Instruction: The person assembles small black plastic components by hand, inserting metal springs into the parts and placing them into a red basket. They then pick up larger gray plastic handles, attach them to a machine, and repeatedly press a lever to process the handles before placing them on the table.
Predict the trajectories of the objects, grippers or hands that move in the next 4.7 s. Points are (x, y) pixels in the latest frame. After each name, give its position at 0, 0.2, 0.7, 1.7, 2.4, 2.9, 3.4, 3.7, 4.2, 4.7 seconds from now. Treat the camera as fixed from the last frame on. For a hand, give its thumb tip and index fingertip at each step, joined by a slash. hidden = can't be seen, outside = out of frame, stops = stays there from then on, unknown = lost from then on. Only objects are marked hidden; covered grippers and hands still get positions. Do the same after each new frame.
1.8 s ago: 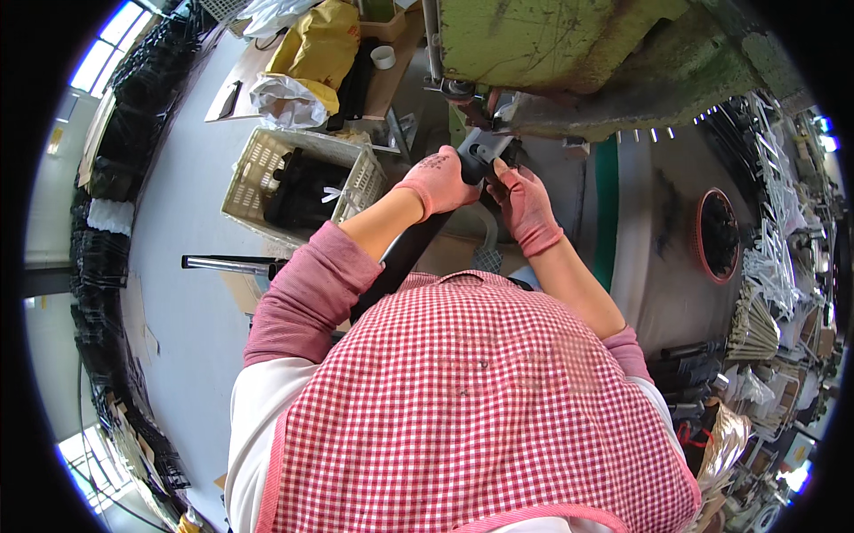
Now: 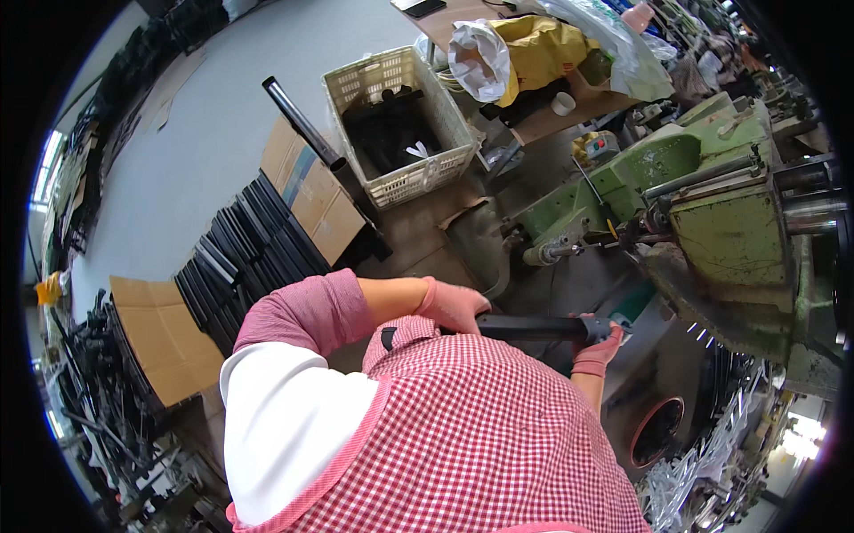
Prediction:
black tube with gray plastic handle: (523, 328) (489, 330) (407, 221) hidden hidden hidden hidden hidden hidden hidden
black tube with gray plastic handle: hidden hidden hidden (575, 482) (621, 453) (653, 345) (638, 329) (605, 316) (565, 290) (545, 251)
small black plastic clip: hidden hidden hidden hidden hidden hidden (629, 362) (629, 330) (602, 283) (589, 242)
left hand: (486, 350)/(486, 330) (470, 350)/(464, 340) (408, 238)/(402, 236) (473, 281)/(475, 280) (637, 419)/(641, 413) (648, 359)/(651, 350) (630, 344)/(661, 303) (598, 333)/(623, 290) (564, 307)/(575, 261) (547, 269)/(551, 215)
right hand: (606, 318)/(588, 311) (557, 312)/(538, 314) (558, 374)/(549, 374) (563, 465)/(561, 473) (587, 427)/(587, 421) (611, 375)/(606, 384) (624, 372)/(629, 357) (628, 346)/(626, 333) (606, 297)/(608, 306) (597, 252)/(598, 250)

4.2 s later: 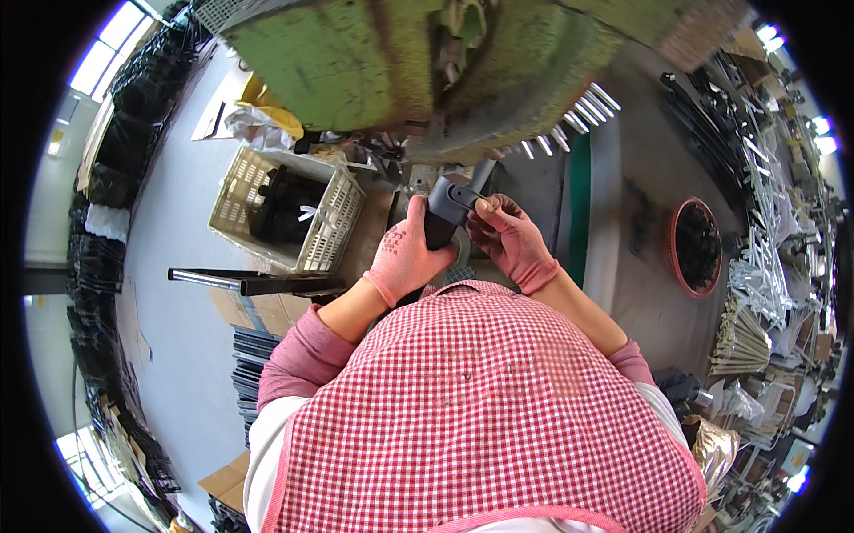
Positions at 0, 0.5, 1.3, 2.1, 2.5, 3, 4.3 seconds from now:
black tube with gray plastic handle: (438, 232) (392, 218) (382, 238) (303, 297) hidden hidden hidden
black tube with gray plastic handle: (653, 379) (653, 379) (653, 379) (653, 379) (653, 379) (642, 360) (547, 194)
small black plastic clip: (466, 197) (420, 176) (421, 181) hidden hidden hidden hidden
left hand: (450, 247)/(426, 201) (406, 230)/(373, 186) (409, 229)/(382, 203) (319, 292)/(319, 286) (307, 272)/(305, 267) (461, 254)/(467, 249) (527, 218)/(513, 177)
right hand: (481, 204)/(493, 210) (433, 177)/(437, 173) (434, 184)/(435, 184) (513, 282)/(514, 288) (582, 334)/(593, 337) (624, 348)/(634, 363) (576, 218)/(567, 204)

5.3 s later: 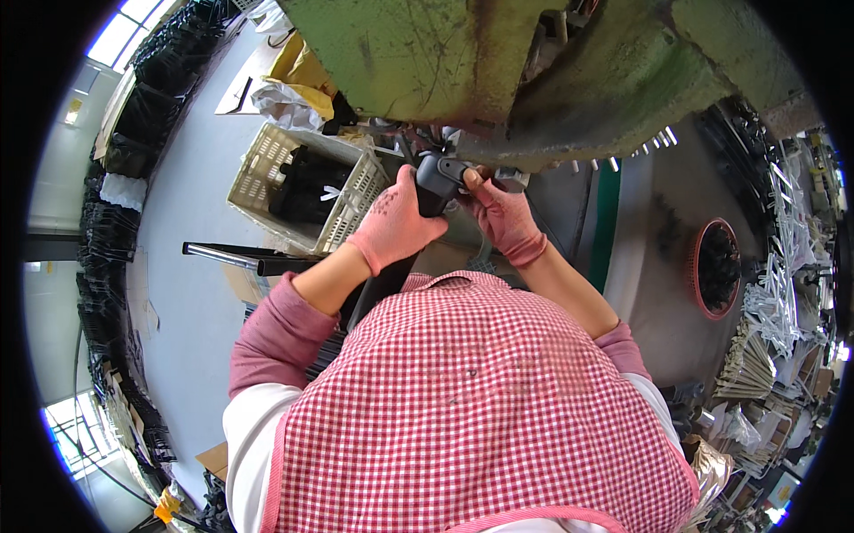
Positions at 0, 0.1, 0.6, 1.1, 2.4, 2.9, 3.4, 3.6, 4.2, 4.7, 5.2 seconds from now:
black tube with gray plastic handle: (424, 213) (408, 231) (404, 227) (390, 234) hidden hidden hidden hidden hidden hidden hidden
black tube with gray plastic handle: hidden hidden hidden hidden (667, 354) (652, 220) (626, 218) (616, 197) (504, 233) (405, 229) (396, 229)
small black plastic clip: hidden hidden hidden hidden hidden hidden (644, 233) (638, 244) (532, 203) (430, 180) (428, 183)
left hand: (441, 218)/(412, 175) (441, 217)/(418, 191) (438, 220)/(422, 197) (441, 215)/(422, 181) (528, 257)/(534, 255) (634, 153)/(626, 164) (605, 236)/(591, 205) (589, 215)/(579, 156) (502, 257)/(481, 193) (420, 243)/(380, 190) (412, 244)/(378, 189)
right hand: (470, 173)/(466, 162) (466, 172)/(462, 167) (469, 181)/(468, 182) (480, 178)/(478, 176) (650, 346)/(650, 354) (627, 258)/(628, 257) (638, 233)/(645, 237) (631, 242)/(631, 236) (546, 209)/(551, 218) (447, 183)/(445, 174) (444, 190)/(441, 173)

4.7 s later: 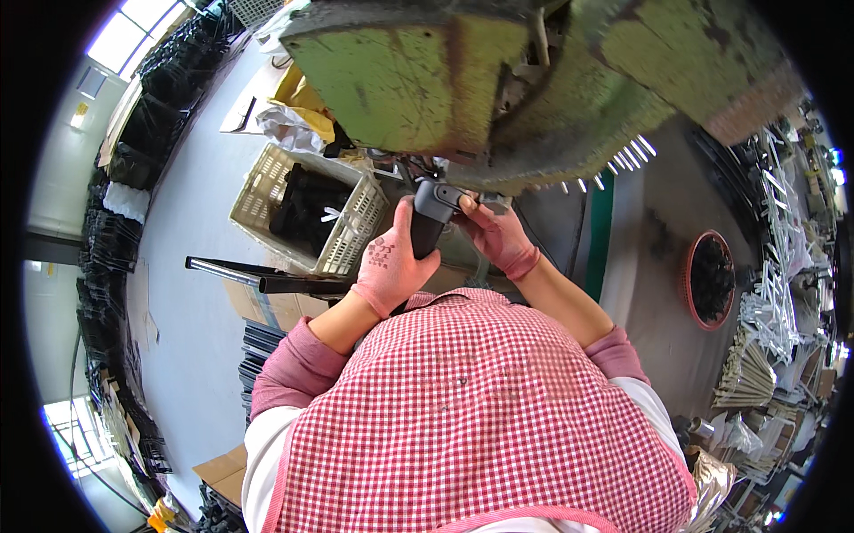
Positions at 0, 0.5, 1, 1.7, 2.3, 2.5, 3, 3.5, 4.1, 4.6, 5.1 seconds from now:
black tube with gray plastic handle: (423, 237) (413, 236) (396, 256) (406, 262) (288, 286) hidden hidden hidden hidden hidden hidden
black tube with gray plastic handle: hidden hidden hidden hidden hidden hidden hidden hidden (615, 489) (652, 420) (671, 403)
black tube with gray plastic handle: hidden hidden hidden hidden hidden hidden (645, 424) (645, 424) (649, 413) (670, 328) (680, 308)
small black plastic clip: (451, 196) (448, 198) (447, 197) (476, 182) hidden hidden hidden hidden hidden hidden hidden
bunch of black tubes with gray handles: (653, 456) (653, 456) (653, 456) (653, 456) (653, 456) (653, 456) (653, 456) (653, 456) (658, 454) (688, 373) (694, 351)
left hand: (433, 254)/(403, 198) (425, 254)/(401, 196) (427, 252)/(409, 215) (442, 248)/(418, 214) (297, 260)/(297, 267) (317, 250)/(315, 255) (492, 265)/(493, 255) (576, 387)/(584, 370) (619, 432)/(641, 387) (656, 347)/(668, 302) (675, 328)/(678, 285)
right hand: (467, 200)/(466, 192) (463, 207)/(462, 190) (463, 202)/(462, 200) (489, 198)/(488, 187) (575, 318)/(573, 324) (630, 369)/(640, 380) (639, 416)/(643, 437) (601, 502)/(591, 505) (623, 483)/(618, 496) (666, 405)/(659, 437) (678, 393)/(675, 399)

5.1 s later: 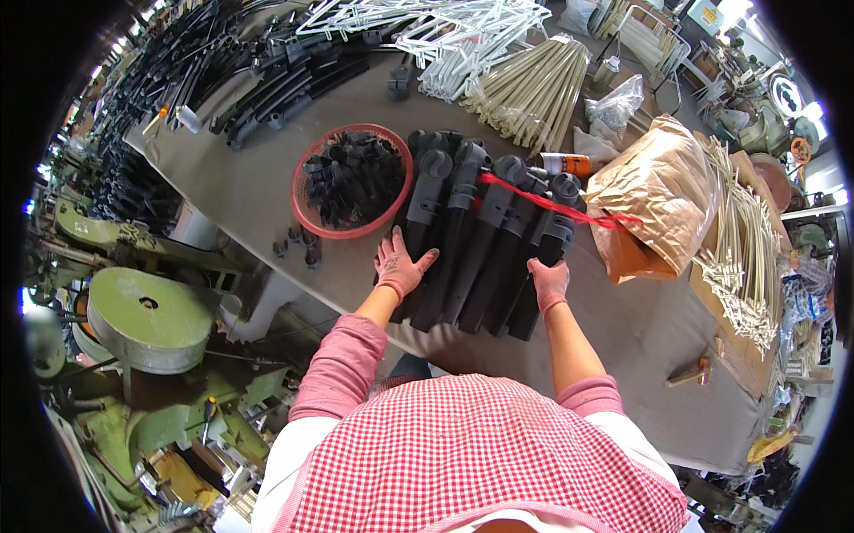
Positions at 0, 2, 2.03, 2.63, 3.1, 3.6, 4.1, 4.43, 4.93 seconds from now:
black tube with gray plastic handle: (542, 270) (254, 444) (258, 449) (267, 511) (263, 510) (279, 511) (278, 518) (297, 524) outside
black tube with gray plastic handle: (416, 237) hidden hidden hidden hidden hidden hidden hidden (378, 252)
small black plastic clip: hidden (234, 418) (235, 425) (235, 488) (235, 487) (241, 477) (240, 481) hidden hidden
bunch of black tubes with gray handles: (474, 240) (455, 226) stops
left hand: (436, 254)/(391, 227) (266, 442)/(238, 436) (269, 448)/(242, 443) (266, 506)/(248, 511) (266, 507)/(246, 506) (270, 501)/(257, 492) (263, 505)/(250, 497) (299, 529)/(291, 504) (285, 532)/(288, 532)
right hand: (531, 259)/(542, 259) (238, 409)/(243, 404) (240, 417)/(245, 412) (234, 484)/(231, 479) (234, 485)/(230, 478) (244, 474)/(246, 471) (240, 478)/(240, 473) (275, 492)/(278, 491) (323, 366)/(333, 364)

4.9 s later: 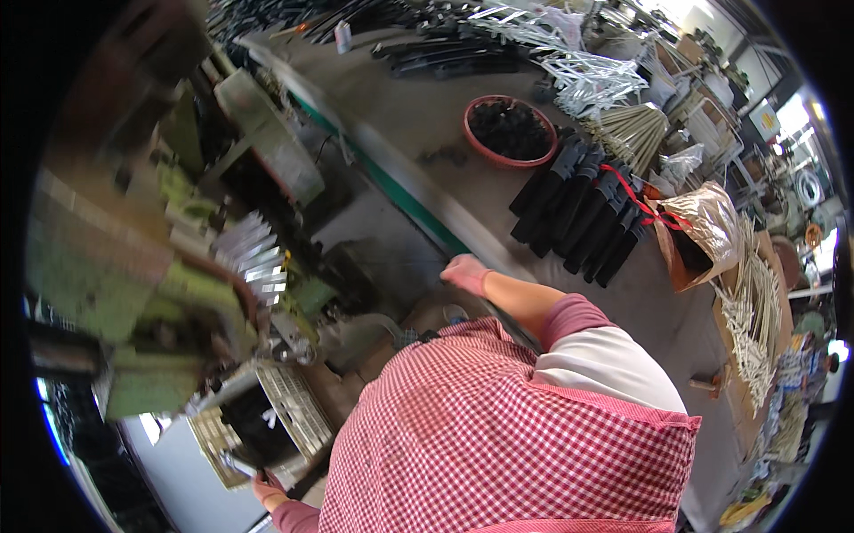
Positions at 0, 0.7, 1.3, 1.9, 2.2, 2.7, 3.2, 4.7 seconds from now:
black tube with gray plastic handle: (547, 193) (548, 186) (498, 183) (385, 210) (392, 251) (336, 335) (298, 386) (299, 434)
small black plastic clip: hidden hidden hidden (463, 181) (376, 138) (352, 291) (294, 334) (278, 324)
left hand: (259, 465)/(262, 466) (402, 306)/(398, 297) (494, 230)/(474, 197) (401, 257)/(391, 240) (401, 288)/(361, 247) (364, 345)/(316, 325) (328, 379)/(276, 372) (311, 383)/(275, 368)
right hand: (441, 275)/(448, 279) (540, 178)/(553, 191) (495, 190)/(492, 194) (460, 184)/(467, 176) (394, 142)/(383, 141) (362, 284)/(358, 286) (300, 325)/(306, 323) (294, 324)/(290, 317)

